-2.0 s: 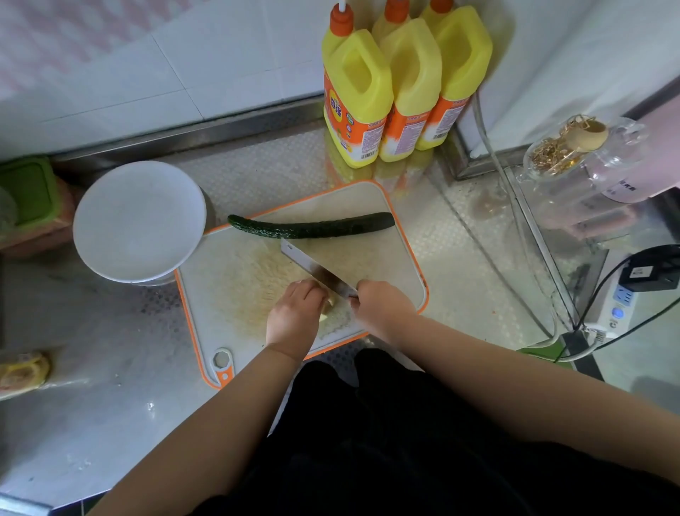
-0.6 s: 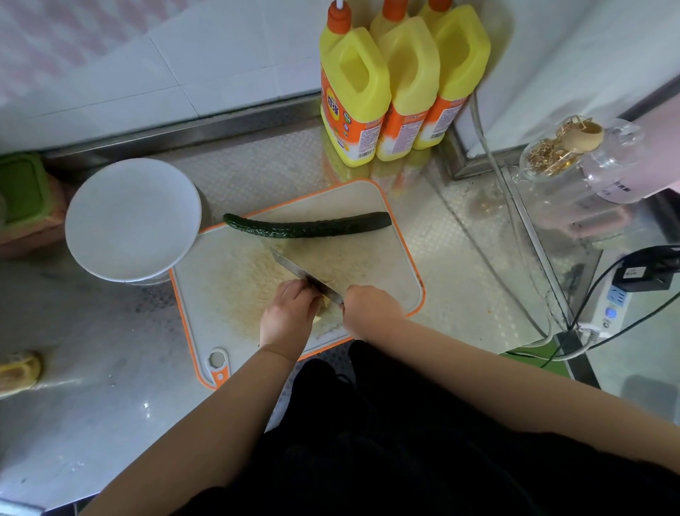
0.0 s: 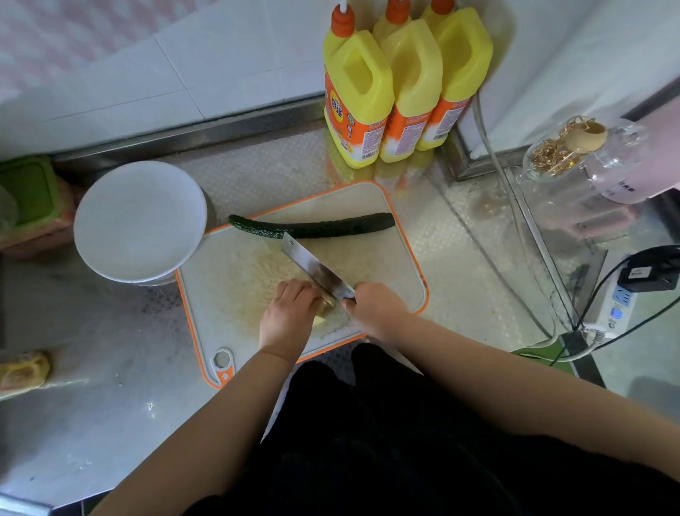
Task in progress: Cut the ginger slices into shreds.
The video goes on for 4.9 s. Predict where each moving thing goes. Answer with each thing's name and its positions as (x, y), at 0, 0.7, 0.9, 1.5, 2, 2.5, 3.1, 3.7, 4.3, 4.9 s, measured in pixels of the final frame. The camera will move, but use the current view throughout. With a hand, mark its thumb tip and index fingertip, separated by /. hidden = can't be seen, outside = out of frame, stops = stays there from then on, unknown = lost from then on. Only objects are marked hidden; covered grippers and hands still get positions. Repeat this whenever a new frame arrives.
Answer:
steel kitchen knife: (322, 271) (315, 280) (313, 279) (315, 280) (311, 282) (314, 279) (308, 281) (312, 280) (315, 274) (310, 281)
left hand: (316, 298)/(316, 301) (316, 300)/(318, 299) (316, 296)/(318, 298) (312, 297)/(313, 302) (314, 298)/(316, 297) (312, 298)/(312, 304) (312, 299)/(315, 298) (308, 301)/(310, 302) (308, 302)/(312, 302) (305, 308)/(310, 304)
right hand: (343, 295)/(355, 303) (352, 304)/(352, 304) (350, 305)/(350, 306) (347, 304)/(351, 304) (348, 309)/(347, 307) (341, 301)/(350, 304) (346, 311)/(344, 310) (340, 306)/(347, 305) (332, 303)/(339, 312) (337, 306)/(344, 306)

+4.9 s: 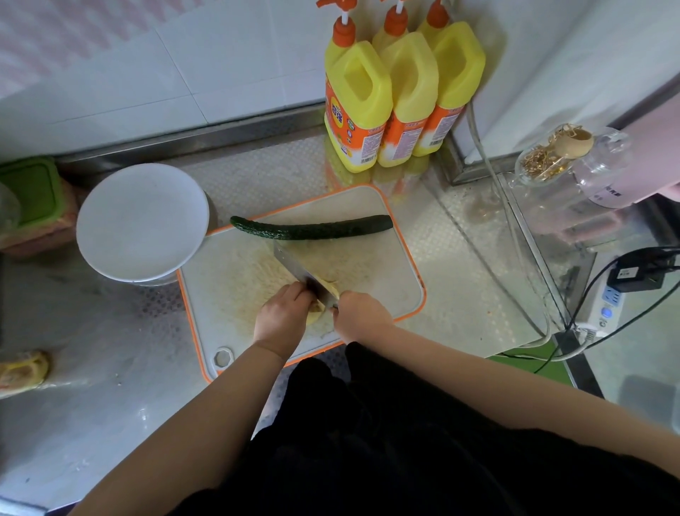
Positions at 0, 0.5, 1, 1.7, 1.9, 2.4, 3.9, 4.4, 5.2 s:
left hand: (305, 308)/(310, 303) (305, 305)/(311, 303) (305, 339)/(281, 309) (297, 323)/(298, 303) (308, 339)/(309, 313) (290, 312)/(310, 301) (310, 307)/(309, 306) (310, 310)/(311, 309) (305, 311)/(307, 309)

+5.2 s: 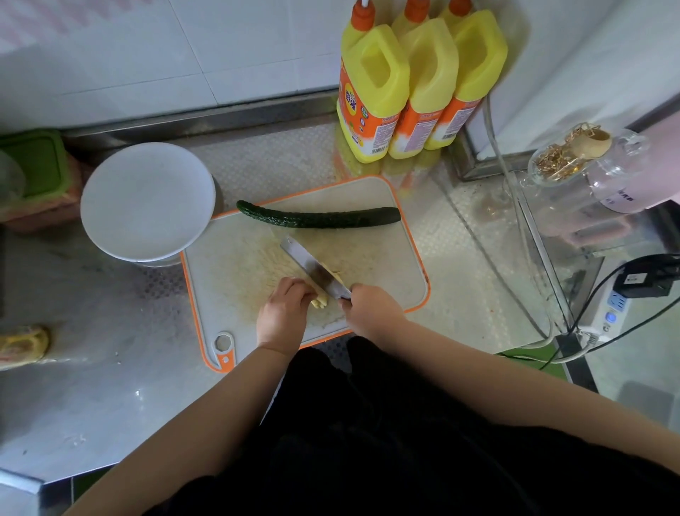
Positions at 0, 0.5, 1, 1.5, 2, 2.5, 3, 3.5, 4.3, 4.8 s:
steel kitchen knife: (319, 271) (304, 279) (312, 275) (301, 277) (310, 275) (303, 278) (315, 271) (305, 279) stops
pale yellow ginger pieces: (319, 295) (322, 288) (317, 296) (322, 286) (320, 290) (323, 284) (318, 296) (324, 284) stops
right hand: (339, 296)/(350, 301) (346, 310)/(343, 308) (332, 298)/(346, 304) (341, 304)/(340, 305) (329, 298)/(342, 305) (337, 308)/(342, 307) (334, 297)/(347, 305) (335, 309)/(342, 308) (332, 302)/(341, 306) (328, 302)/(334, 317)

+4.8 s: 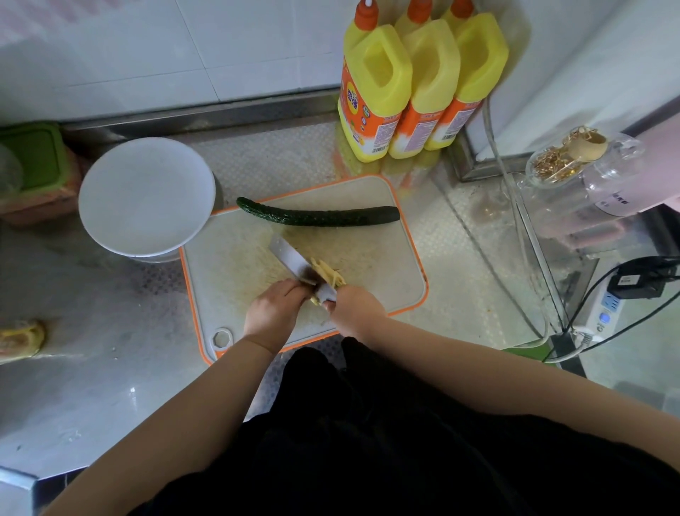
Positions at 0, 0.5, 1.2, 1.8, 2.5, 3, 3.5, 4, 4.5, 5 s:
steel kitchen knife: (306, 272) (305, 273) (300, 272) (304, 265) (312, 271) (309, 303) (312, 301) (351, 290) (369, 242) (366, 244)
left hand: (300, 296)/(306, 294) (302, 290)/(304, 294) (299, 295)/(305, 294) (305, 302)/(305, 277) (291, 275)/(288, 263) (291, 284)/(302, 296) (300, 286)/(309, 297) (312, 220)/(322, 202) (317, 297)/(350, 258) (308, 294)/(334, 272)
right hand: (327, 300)/(333, 315) (329, 299)/(340, 304) (324, 300)/(333, 305) (326, 299)/(330, 299) (335, 295)/(344, 296) (336, 325)/(346, 300) (330, 319)/(340, 299) (346, 293)/(355, 285) (386, 281)/(395, 278) (385, 283)/(393, 279)

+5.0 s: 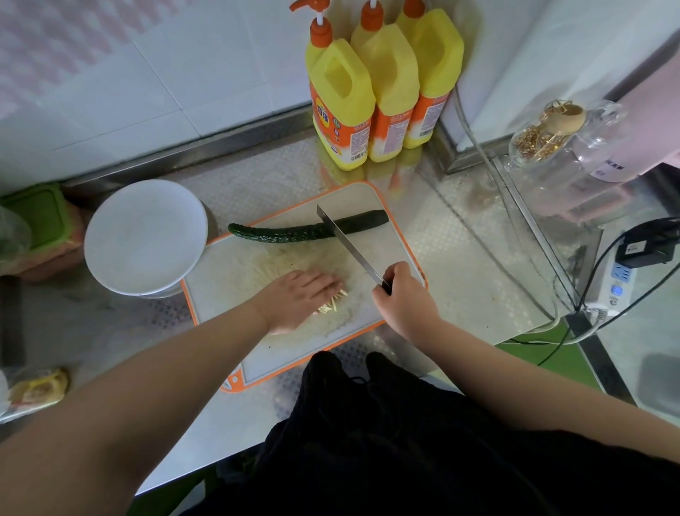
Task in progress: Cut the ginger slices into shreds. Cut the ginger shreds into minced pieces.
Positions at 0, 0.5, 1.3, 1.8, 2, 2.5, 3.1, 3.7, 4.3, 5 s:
steel kitchen knife: (355, 251) (345, 257) (348, 264) (347, 269) (346, 269) (344, 273) (346, 274) (334, 283) (341, 271) (327, 287)
pale yellow ginger pieces: (328, 299) (330, 292) (324, 298) (319, 303) (318, 302) (315, 303) (317, 301) (319, 302) (321, 299) (329, 298)
left hand: (308, 307)/(331, 283) (321, 307)/(322, 273) (318, 292)/(306, 279) (307, 280)/(314, 277) (301, 281)/(306, 281) (296, 322)/(286, 304) (300, 305)/(296, 297) (314, 294)/(306, 281) (331, 302)/(309, 283) (330, 309)/(322, 308)
right hand: (380, 287)/(387, 282) (372, 292)/(380, 287) (373, 296)/(379, 289) (372, 298)/(380, 290) (372, 299)/(379, 291) (369, 301)/(376, 294) (372, 302)/(379, 295) (364, 308)/(371, 302) (363, 297)/(369, 288) (356, 309)/(363, 309)

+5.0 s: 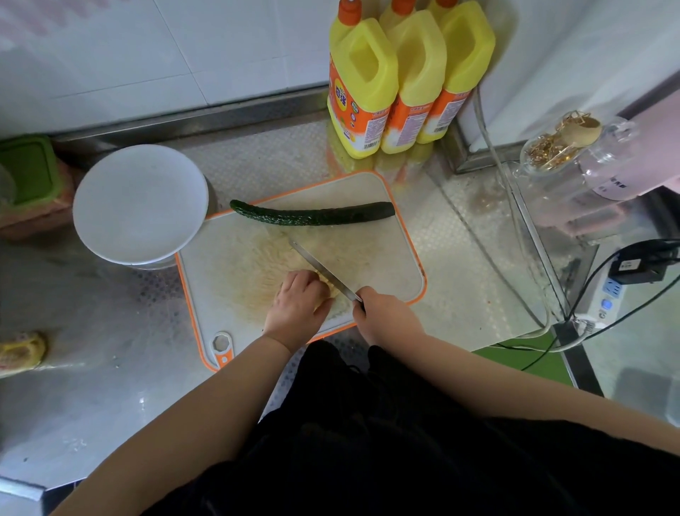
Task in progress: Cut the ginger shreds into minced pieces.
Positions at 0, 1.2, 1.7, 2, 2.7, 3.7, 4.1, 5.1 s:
steel kitchen knife: (328, 275) (332, 271) (318, 273) (331, 266) (315, 277) (318, 280) (314, 281) (317, 274)
left hand: (329, 297)/(320, 296) (326, 296)/(318, 293) (328, 291)/(317, 294) (325, 295)/(320, 293) (318, 293)/(314, 294) (314, 295)/(309, 296) (312, 295)/(310, 296) (322, 308)/(310, 296)
right hand: (356, 300)/(362, 300) (357, 295)/(367, 300) (349, 301)/(355, 300) (349, 291)/(360, 296) (347, 304)/(352, 297) (345, 305)/(356, 306) (346, 312)/(350, 308) (339, 298)/(352, 300)

